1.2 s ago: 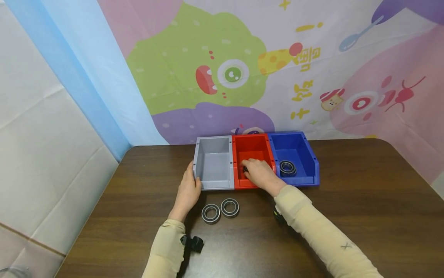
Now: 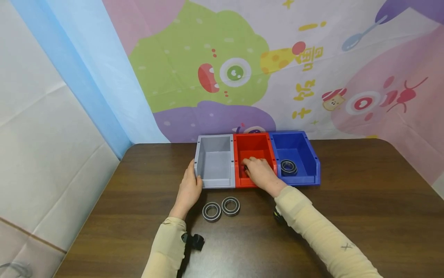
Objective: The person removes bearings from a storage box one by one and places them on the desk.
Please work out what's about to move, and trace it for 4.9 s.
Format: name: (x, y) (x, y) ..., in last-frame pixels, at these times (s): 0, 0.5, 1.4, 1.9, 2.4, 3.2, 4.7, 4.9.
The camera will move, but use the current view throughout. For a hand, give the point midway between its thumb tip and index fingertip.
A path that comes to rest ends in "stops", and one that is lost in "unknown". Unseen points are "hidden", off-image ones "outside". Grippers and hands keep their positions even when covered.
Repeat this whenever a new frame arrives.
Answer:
black and silver ball bearing: (248, 168) (247, 167) (249, 168) (251, 168) (251, 176) (251, 189) (250, 207) (250, 207)
right hand: (241, 166) (241, 165) (241, 166) (241, 170) (242, 178) (243, 194) (242, 208) (242, 209)

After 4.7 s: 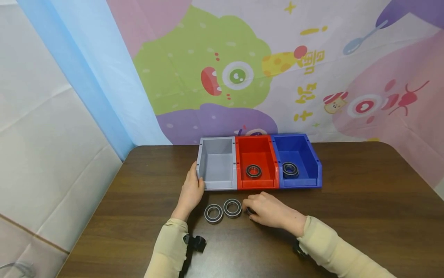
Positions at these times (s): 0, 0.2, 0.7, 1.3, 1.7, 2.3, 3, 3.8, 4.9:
right hand: (244, 210) (244, 210) (243, 211) (243, 208) (243, 189) (245, 169) stops

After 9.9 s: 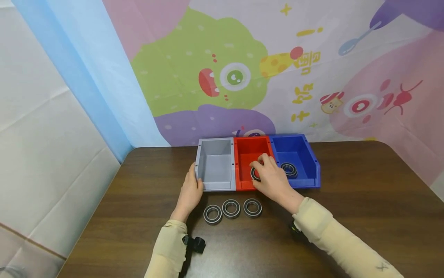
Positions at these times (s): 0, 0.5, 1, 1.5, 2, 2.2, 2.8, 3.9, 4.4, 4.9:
black and silver ball bearing: (257, 173) (263, 179) (266, 188) (269, 199) (270, 204) stops
right hand: (249, 171) (254, 177) (257, 186) (259, 198) (261, 203) stops

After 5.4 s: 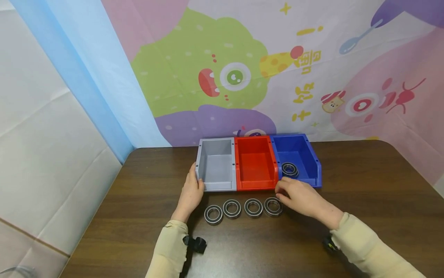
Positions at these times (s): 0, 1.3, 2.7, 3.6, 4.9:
right hand: (272, 192) (285, 164) (279, 166) stops

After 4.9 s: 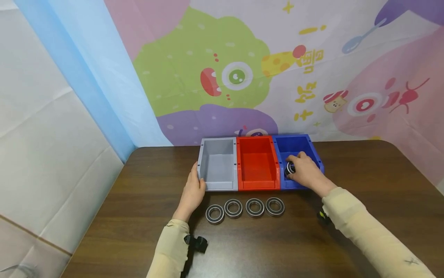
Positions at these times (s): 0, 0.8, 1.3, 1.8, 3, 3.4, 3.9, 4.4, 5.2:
black and silver ball bearing: (293, 168) (296, 170) (298, 176) (301, 183) (297, 203) (297, 204) (296, 205) (295, 206) (293, 208)
right hand: (282, 167) (285, 167) (287, 174) (288, 180) (285, 202) (286, 204) (284, 203) (283, 204) (281, 205)

